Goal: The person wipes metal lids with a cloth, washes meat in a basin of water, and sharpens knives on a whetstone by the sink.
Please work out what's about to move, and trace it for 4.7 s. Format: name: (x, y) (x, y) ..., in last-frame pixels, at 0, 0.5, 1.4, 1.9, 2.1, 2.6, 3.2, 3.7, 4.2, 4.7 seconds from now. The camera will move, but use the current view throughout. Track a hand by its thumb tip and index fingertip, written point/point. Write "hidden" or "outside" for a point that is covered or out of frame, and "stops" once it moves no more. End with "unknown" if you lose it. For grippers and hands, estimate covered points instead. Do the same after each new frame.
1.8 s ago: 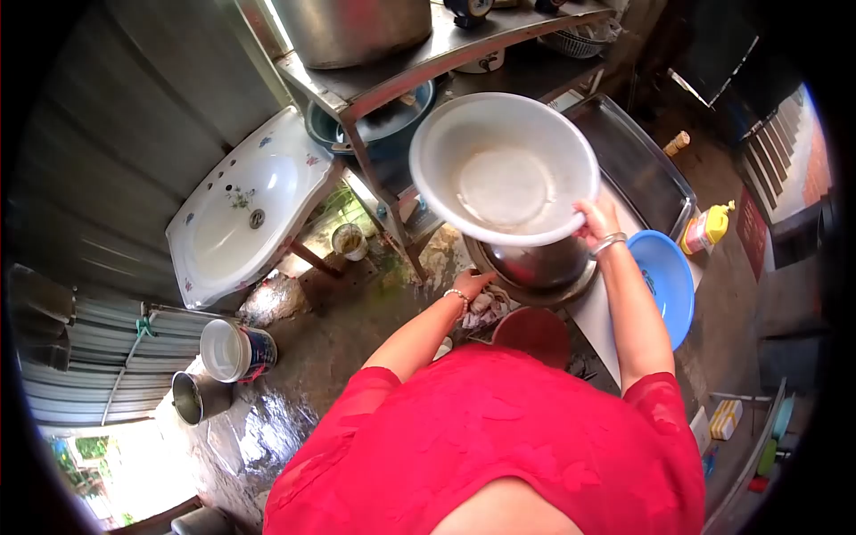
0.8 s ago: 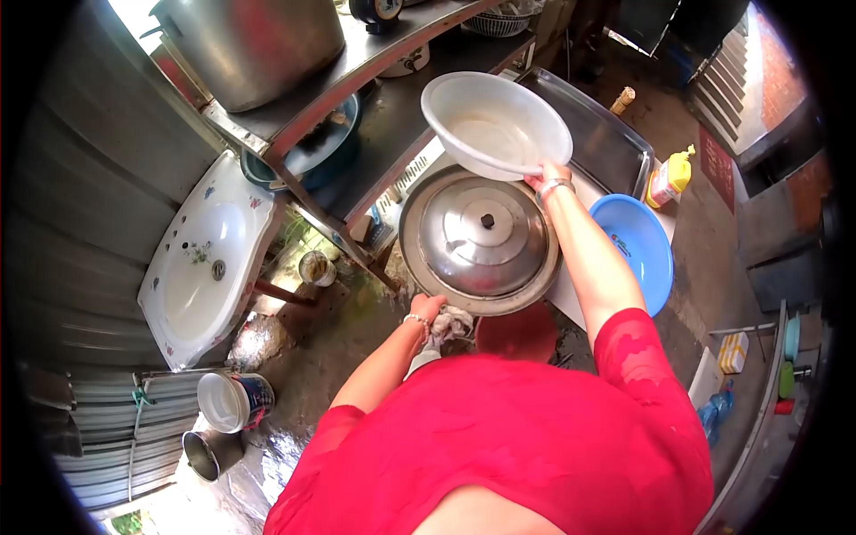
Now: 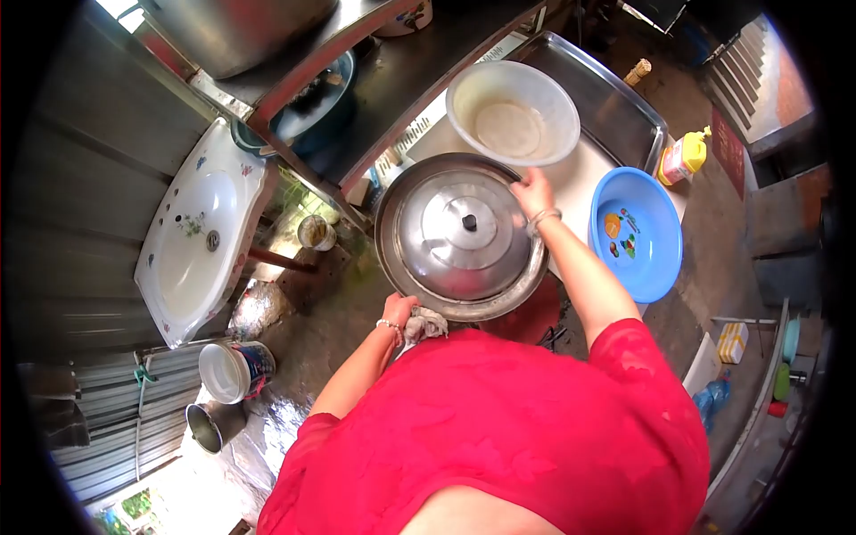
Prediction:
domed steel lid with black knob: (464, 233) (458, 235) (531, 141) (561, 166) stops
large steel lid with strap handle: (455, 308) (457, 309) (423, 249) (426, 250) (430, 245) (435, 253) (503, 140) (508, 136) (445, 304) (454, 294)
grey wiping cloth: (425, 325) (426, 327) (383, 344) (380, 343) (385, 342) (387, 357) (384, 334) (390, 356) (340, 259) (271, 305)
left hand: (417, 302)/(419, 298) (422, 299)/(418, 300) (376, 318)/(378, 313) (374, 312)/(374, 316) (375, 314)/(379, 317) (375, 329)/(380, 328) (348, 304)/(367, 282) (353, 333)/(371, 321) (375, 300)/(334, 269) (354, 324)/(322, 333)
right hand: (511, 187)/(522, 172) (466, 226)/(468, 221) (551, 122)/(555, 112) (520, 298)/(478, 269) (537, 267)/(517, 234) (551, 250)/(537, 221) (617, 213)/(626, 201) (644, 184)/(640, 153) (596, 338)/(593, 297) (588, 341)/(590, 308)

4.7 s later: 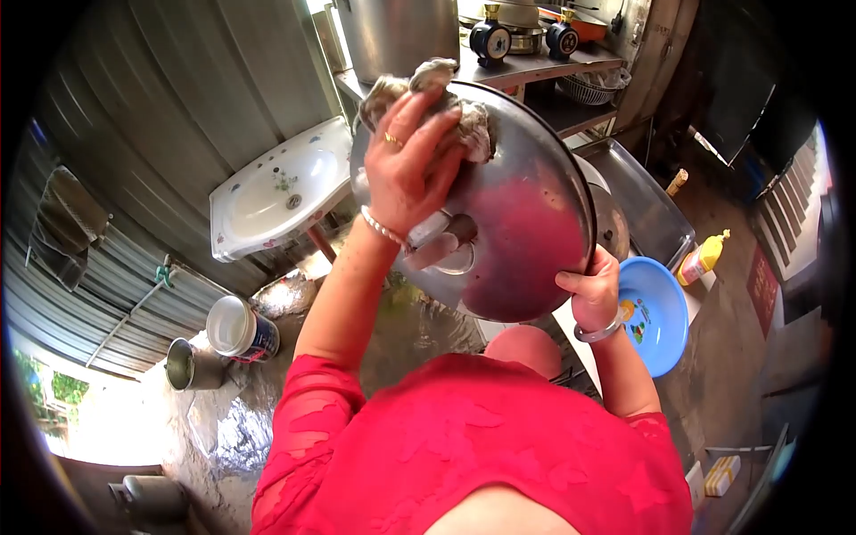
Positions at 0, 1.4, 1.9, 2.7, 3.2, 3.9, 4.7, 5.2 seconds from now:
large steel lid with strap handle: (481, 207) (501, 172) (485, 231) (418, 181) (346, 185) (376, 137) (425, 103) (416, 85)
grey wiping cloth: (435, 104) (494, 266) (449, 125) (389, 245) (368, 260) (340, 153) (312, 129) (341, 168)
left hand: (445, 141)/(450, 107) (489, 288)/(493, 269) (433, 138)/(437, 115) (392, 219)/(409, 214) (351, 224)/(361, 220) (329, 161)/(319, 149) (294, 113)/(309, 106) (331, 142)/(350, 128)
right hand: (564, 276)/(565, 245) (556, 235)/(565, 216) (511, 285)/(524, 273) (479, 264)/(489, 247) (409, 250)/(416, 243) (458, 191)/(458, 165) (535, 158)/(541, 150) (528, 129)/(527, 109)

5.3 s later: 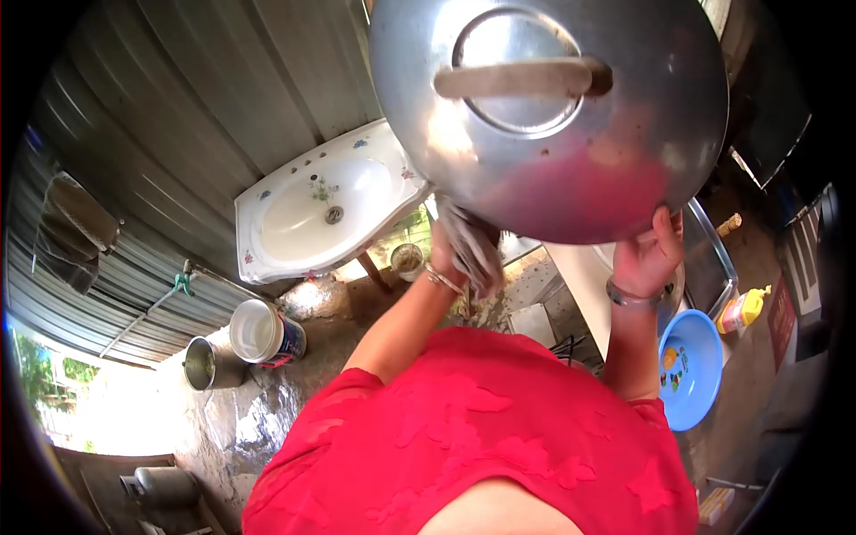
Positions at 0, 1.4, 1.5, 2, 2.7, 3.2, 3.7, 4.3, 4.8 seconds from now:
domed steel lid with black knob: (656, 302) (656, 302) (656, 302) (656, 302) (647, 277) (591, 227) (376, 196) (319, 213) (314, 211)
large steel lid with strap handle: (548, 100) hidden hidden outside stops
grey wiping cloth: (471, 250) (373, 275) (387, 266) (551, 277) (527, 264) (503, 257) (339, 312) (276, 331) (271, 260)
left hand: (453, 192)/(476, 181) (355, 254)/(378, 251) (375, 239)/(396, 238) (548, 245)/(564, 260) (518, 248)/(532, 252) (493, 232)/(502, 232) (319, 298)/(333, 290) (256, 326)/(267, 315) (255, 257)/(259, 248)
right hand: (670, 218)/(671, 181) outside (469, 41)/(452, 10) (544, 280)/(558, 240) (664, 278)/(669, 277) (613, 238)/(621, 228) (388, 206)/(394, 194) (300, 197)/(305, 190) (297, 199)/(296, 184)

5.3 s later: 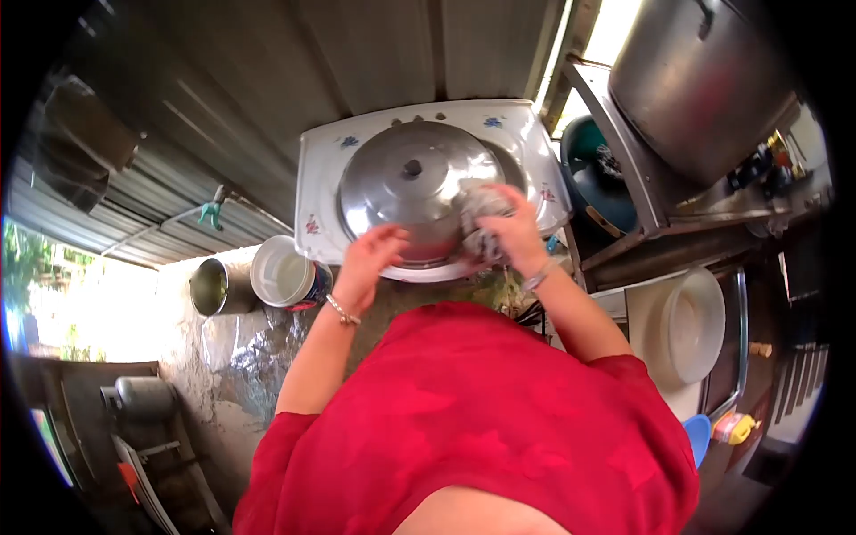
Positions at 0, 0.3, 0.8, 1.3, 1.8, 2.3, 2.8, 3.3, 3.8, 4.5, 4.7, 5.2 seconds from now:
domed steel lid with black knob: (419, 191) (419, 191) (404, 165) (410, 161) (430, 148) (408, 203) (388, 149) (396, 183) (366, 162) (353, 165) (375, 161) (347, 166)
grey wiping cloth: (483, 219) (471, 184) (442, 175) (362, 120) (315, 178) (468, 116) (480, 54) (308, 84) (478, 114) (397, 165) (331, 199) (389, 203)
left hand: (393, 244)/(394, 229) (343, 230)/(348, 227) (324, 187)/(347, 192) (324, 179)/(343, 199) (307, 197)/(335, 184) (302, 224)/(327, 227) (263, 219)/(281, 240) (295, 208)/(309, 239) (240, 211)/(272, 187) (249, 203)/(276, 181) (272, 198)/(301, 187) (245, 205)/(272, 186)
right hand: (484, 219)/(485, 189) (468, 178)/(477, 150) (434, 182)/(450, 149) (379, 136)/(381, 111) (315, 213)/(300, 194) (477, 110)/(481, 103) (487, 55)/(493, 51) (350, 116)/(325, 99) (488, 136)/(490, 115) (417, 191)/(402, 171) (378, 206)/(360, 189) (426, 216)/(412, 197)

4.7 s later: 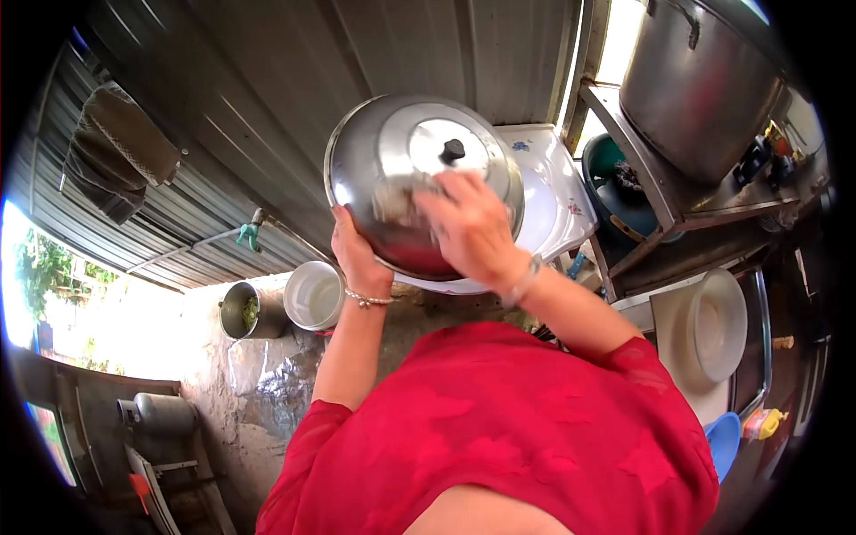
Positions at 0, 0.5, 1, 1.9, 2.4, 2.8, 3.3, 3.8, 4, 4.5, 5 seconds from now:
domed steel lid with black knob: (421, 181) (395, 185) (408, 161) (453, 198) (471, 161) (439, 197) (395, 188) (365, 187) (356, 177) (387, 179) (390, 196)
grey wiping cloth: (401, 202) (447, 210) (406, 217) (518, 117) (374, 173) (506, 112) (447, 204) (502, 167) (523, 153) (463, 181) (435, 178)
left hand: (336, 206)/(362, 198) (309, 212)/(333, 197) (308, 206)/(335, 185) (388, 247)/(398, 256) (384, 221)/(403, 219) (335, 224)/(366, 209) (313, 202)/(334, 190) (286, 219)/(304, 204) (282, 214)/(303, 198) (305, 218)/(327, 200) (315, 218)/(339, 205)
right hand: (442, 209)/(427, 193) (479, 221)/(468, 204) (419, 262)/(402, 252) (523, 108)/(521, 97) (400, 207)/(377, 183) (517, 112)/(513, 85) (459, 221)/(447, 203) (509, 213)/(502, 201) (521, 184)/(522, 158) (486, 184)/(481, 157) (439, 200)/(425, 185)

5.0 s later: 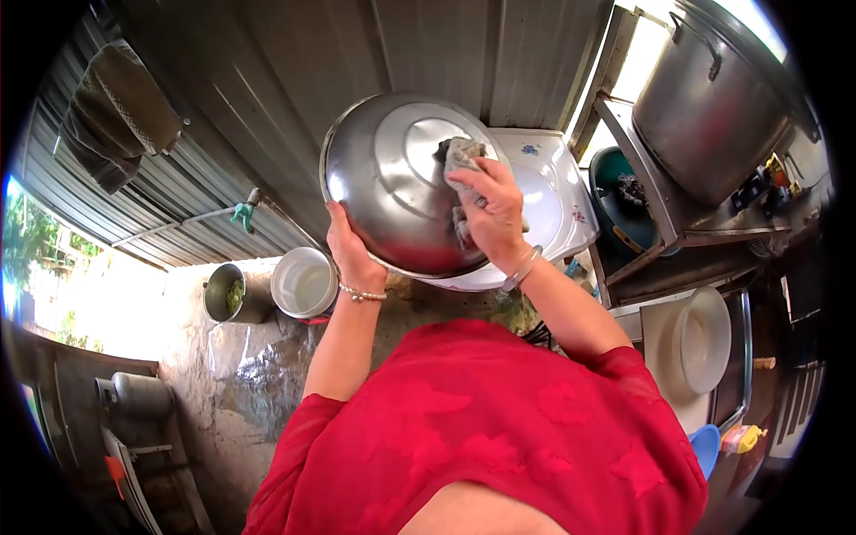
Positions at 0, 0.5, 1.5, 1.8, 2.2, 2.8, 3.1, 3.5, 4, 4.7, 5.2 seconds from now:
domed steel lid with black knob: (412, 185) (428, 208) (258, 295) (255, 310) (252, 339) (243, 274) (257, 274) (265, 267) (356, 200) (708, 77) hidden
grey wiping cloth: (463, 171) (393, 125) (499, 242) (396, 222) (392, 152) (417, 274) (554, 221) (557, 197) (503, 244) stops
left hand: (331, 200)/(356, 189) (397, 193)/(409, 214) (200, 338)/(206, 324) (201, 351)/(209, 336) (204, 376)/(212, 362) (188, 312)/(198, 298) (192, 312)/(198, 299) (190, 319)/(198, 299) (230, 269)/(256, 240) (408, 216)/(450, 190) (370, 280)/(391, 270)
right hand: (463, 194)/(454, 177) (428, 141)/(410, 124) (495, 238)/(489, 228) (401, 214)/(393, 199) (378, 161)/(370, 152) (447, 278)/(432, 279) (575, 232)/(564, 220) (567, 222)/(558, 209) (523, 241)/(519, 214) unknown

